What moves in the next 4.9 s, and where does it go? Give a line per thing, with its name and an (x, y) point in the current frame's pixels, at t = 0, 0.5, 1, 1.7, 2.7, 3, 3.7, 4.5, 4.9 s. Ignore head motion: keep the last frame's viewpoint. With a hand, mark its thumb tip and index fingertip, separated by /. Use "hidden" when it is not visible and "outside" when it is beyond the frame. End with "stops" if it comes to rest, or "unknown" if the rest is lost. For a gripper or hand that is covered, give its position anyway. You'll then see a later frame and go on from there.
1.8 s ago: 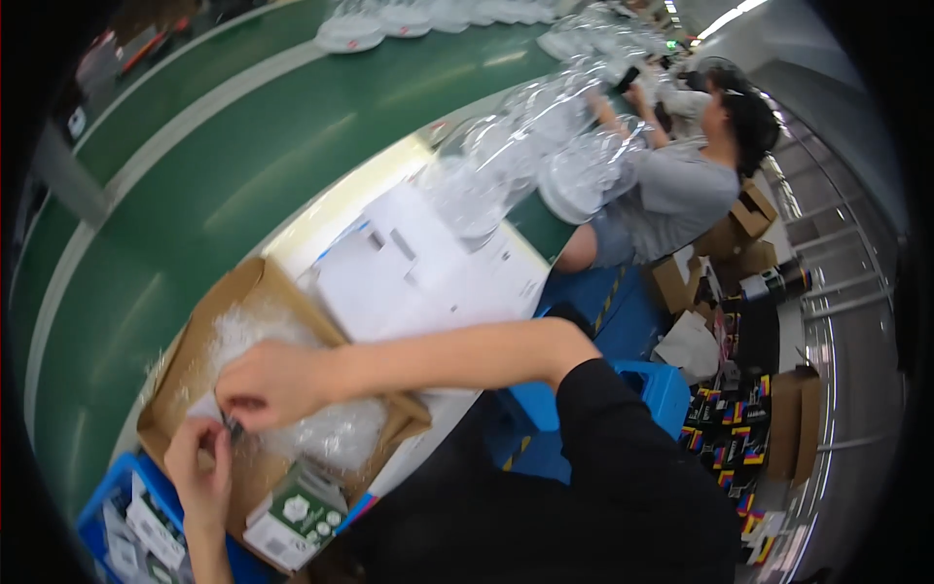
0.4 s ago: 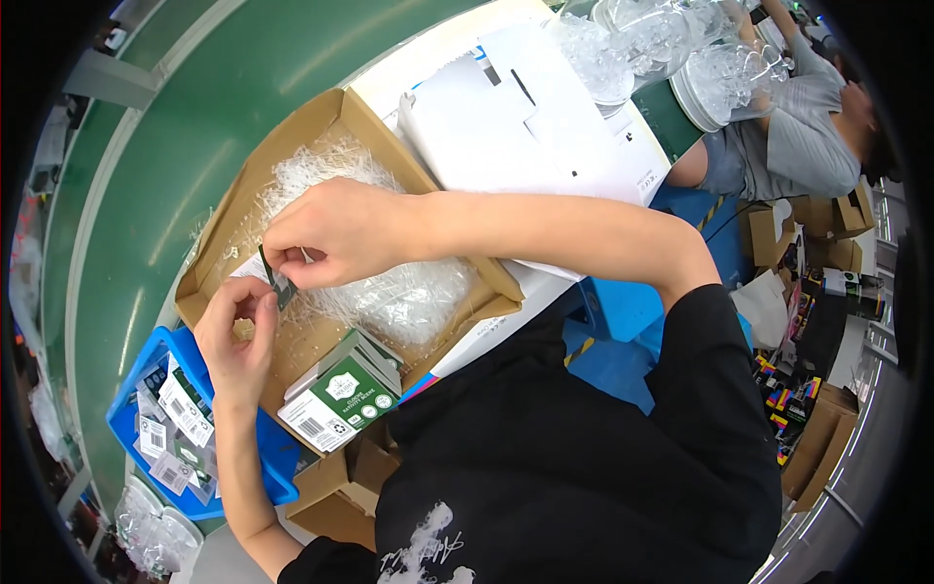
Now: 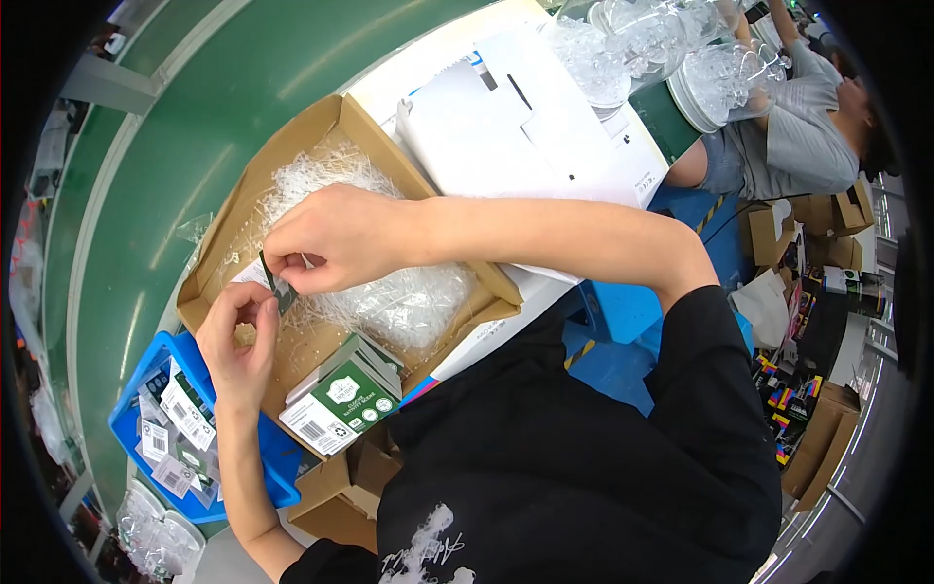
green and white paper tag: (269, 280) (267, 281) (268, 284) (272, 278) (270, 257) (263, 266) (272, 295) stops
left hand: (269, 303)/(263, 299) (268, 303)/(262, 298) (262, 305)/(260, 299) (268, 299)/(264, 289) (274, 304)/(251, 258) (277, 307)/(237, 248) (243, 307)/(237, 280) (248, 306)/(239, 285) (252, 306)/(242, 280)
right hand: (298, 275)/(299, 268) (297, 275)/(299, 271) (298, 282)/(298, 273) (296, 280)/(297, 274) (276, 180)/(279, 184) (269, 190)/(270, 196) (279, 247)/(282, 240) unknown

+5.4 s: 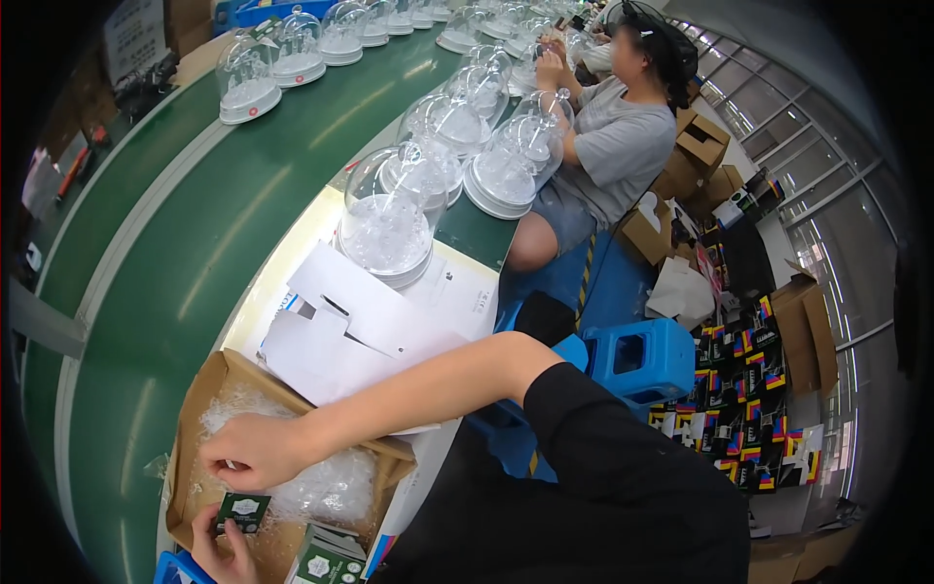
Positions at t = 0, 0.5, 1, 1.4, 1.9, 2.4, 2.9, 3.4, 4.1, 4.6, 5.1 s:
left hand: (228, 523)/(209, 504) (227, 522)/(209, 500) (227, 522)/(210, 502) (227, 521)/(210, 499) (228, 521)/(204, 494) (228, 522)/(204, 493) (229, 520)/(209, 495) (226, 516)/(204, 489) (221, 517)/(203, 494) (223, 519)/(206, 497) (233, 533)/(224, 526)
right hand: (228, 478)/(227, 471) (227, 476)/(225, 472) (228, 479)/(229, 473) (226, 477)/(225, 472) (229, 478)/(227, 473) (221, 471)/(219, 465) (225, 474)/(222, 469) (223, 473)/(222, 468) (209, 482)/(214, 474) stops

